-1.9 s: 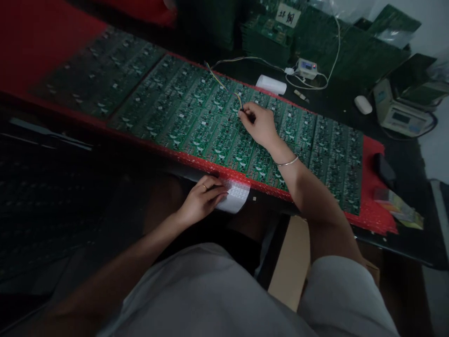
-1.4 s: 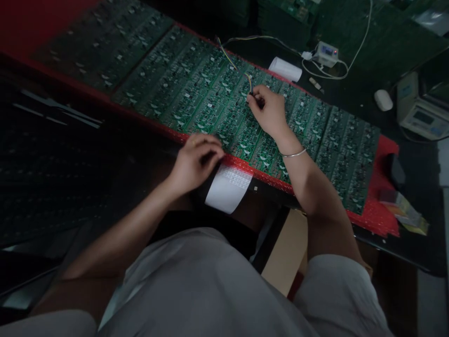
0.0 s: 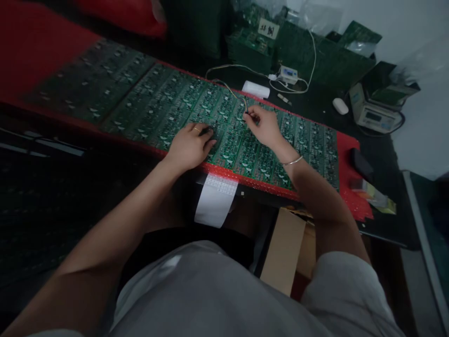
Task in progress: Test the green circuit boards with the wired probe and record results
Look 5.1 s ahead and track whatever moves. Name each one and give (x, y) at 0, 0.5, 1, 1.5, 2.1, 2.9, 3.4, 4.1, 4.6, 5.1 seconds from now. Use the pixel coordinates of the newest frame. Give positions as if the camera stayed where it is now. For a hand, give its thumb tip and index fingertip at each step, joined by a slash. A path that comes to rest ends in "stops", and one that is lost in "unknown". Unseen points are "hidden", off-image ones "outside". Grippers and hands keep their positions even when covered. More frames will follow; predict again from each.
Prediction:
wired test probe: (249, 113) (248, 118) (248, 119) (249, 119) (247, 120) (268, 121) (266, 127) (266, 126) (265, 127) (270, 124)
left hand: (215, 141)/(218, 135) (211, 174)/(217, 167) (216, 194)/(219, 188) (217, 191)/(220, 192) (226, 133)/(226, 137) (232, 145)/(234, 138) (219, 173)/(224, 166) (221, 189)/(222, 192) (244, 145)/(243, 148) (243, 140)/(244, 143)
right hand: (240, 112)/(243, 117) (241, 118)/(242, 122) (240, 120)/(241, 123) (241, 119)/(242, 123) (241, 119)/(242, 123) (261, 121)/(261, 124) (261, 128)/(261, 130) (259, 127)/(259, 130) (260, 127)/(261, 130) (264, 122)/(263, 126)

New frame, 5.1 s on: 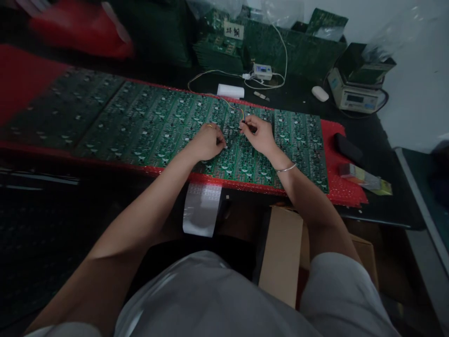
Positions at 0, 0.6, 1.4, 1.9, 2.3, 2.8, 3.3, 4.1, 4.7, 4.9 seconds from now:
wired test probe: (246, 124) (259, 130) (260, 130) (261, 131) (260, 130) (260, 130) (263, 129) (280, 131) stops
left hand: (223, 144)/(224, 147) (228, 160)/(229, 148) (207, 200)/(209, 196) (208, 198)/(212, 199) (210, 197)/(213, 197) (210, 199)/(213, 201) (241, 146)/(242, 149) (246, 160)/(248, 152) (211, 189)/(215, 185) (216, 199)/(217, 197)
right hand: (238, 122)/(240, 127) (255, 131)/(256, 135) (254, 133)/(253, 133) (254, 133)/(254, 133) (255, 133)/(254, 134) (255, 133)/(254, 133) (258, 129)/(258, 132) (275, 131)/(276, 135) (274, 135)/(272, 137) (275, 135)/(273, 136)

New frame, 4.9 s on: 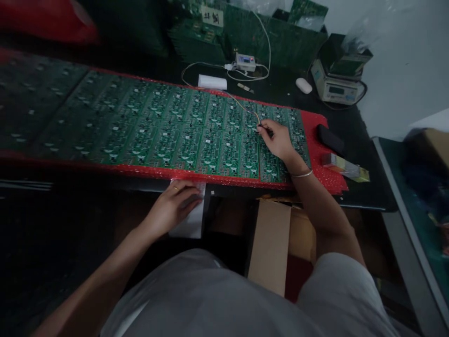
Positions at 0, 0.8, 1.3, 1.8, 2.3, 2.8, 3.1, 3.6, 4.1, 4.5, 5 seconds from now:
wired test probe: (262, 126) (262, 127) (267, 122) (274, 119) (281, 128) (282, 128) (281, 130) (281, 130) (286, 127) (283, 128) (288, 125)
white label strip: (189, 210) (189, 211) (203, 199) (203, 199) (203, 199) (203, 199) (203, 199) (193, 201) (198, 208) stops
left hand: (199, 197)/(200, 194) (200, 187)/(202, 189) (243, 143)/(243, 146) (246, 148)/(249, 143) (268, 180)/(271, 163) (265, 180)/(270, 168) (216, 183)/(219, 180) (202, 194)/(203, 196) (237, 164)/(238, 166) (259, 145)/(259, 150) (261, 154)/(263, 148)
right hand: (258, 128)/(256, 130) (257, 128)/(256, 129) (263, 121)/(262, 125) (270, 119)/(267, 123) (278, 129)/(276, 133) (277, 130)/(275, 133) (277, 132)/(274, 134) (278, 132)/(276, 133) (282, 129)/(278, 131) (278, 128)/(276, 131) (286, 126)/(282, 130)

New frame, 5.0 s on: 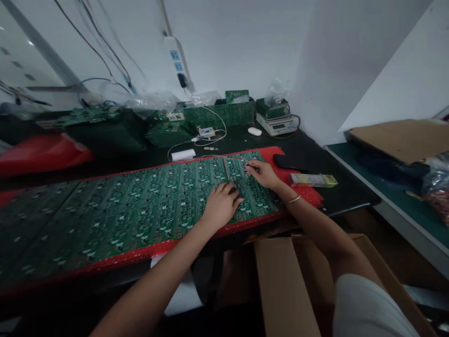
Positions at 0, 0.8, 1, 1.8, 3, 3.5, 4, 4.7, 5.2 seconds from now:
wired test probe: (250, 166) (262, 168) (262, 168) (262, 168) (263, 167) (264, 164) (264, 165) (276, 162) (274, 164)
white label strip: (177, 286) (177, 286) (177, 286) (173, 275) (173, 274) (191, 273) stops
right hand: (248, 167)/(248, 170) (257, 170)/(258, 171) (258, 171)/(258, 171) (259, 172)/(261, 171) (261, 170)/(262, 169) (261, 166)/(262, 167) (261, 166)/(260, 168) (273, 163)/(274, 168) (271, 166)/(270, 168)

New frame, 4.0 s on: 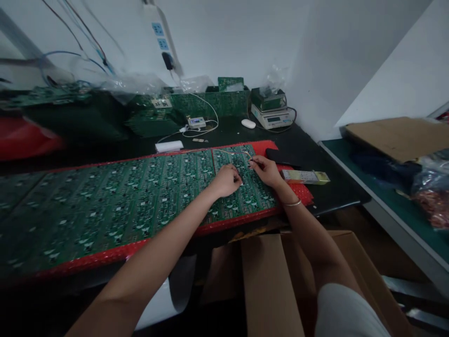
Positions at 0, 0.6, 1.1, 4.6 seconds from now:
wired test probe: (253, 160) (266, 157) (264, 159) hidden
white label strip: (153, 295) (153, 295) (153, 295) (156, 283)
left hand: (239, 181)/(240, 184) (246, 200)/(242, 184) (200, 230)/(205, 210) (162, 267)/(167, 263)
right hand: (249, 162)/(249, 164) (263, 159)/(264, 164) (262, 162)/(261, 164) unknown

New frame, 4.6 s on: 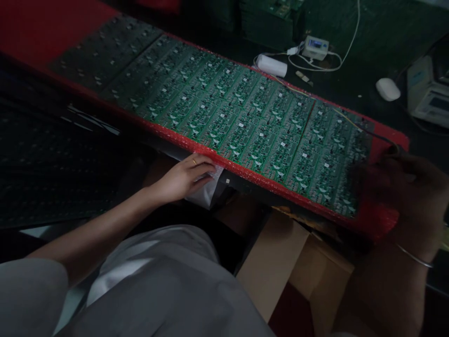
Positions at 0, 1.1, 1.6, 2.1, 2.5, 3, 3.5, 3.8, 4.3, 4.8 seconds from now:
wired test probe: hidden (399, 155) (398, 156) (373, 173) (371, 174) (367, 172) (362, 173) (364, 172) (345, 208) (271, 209)
small white sticker: hidden (343, 166) (342, 166) (341, 167) (340, 168) (338, 168) (338, 167) (344, 160) (188, 169) hidden
left hand: (212, 177)/(216, 176) (341, 161)/(337, 167) unknown

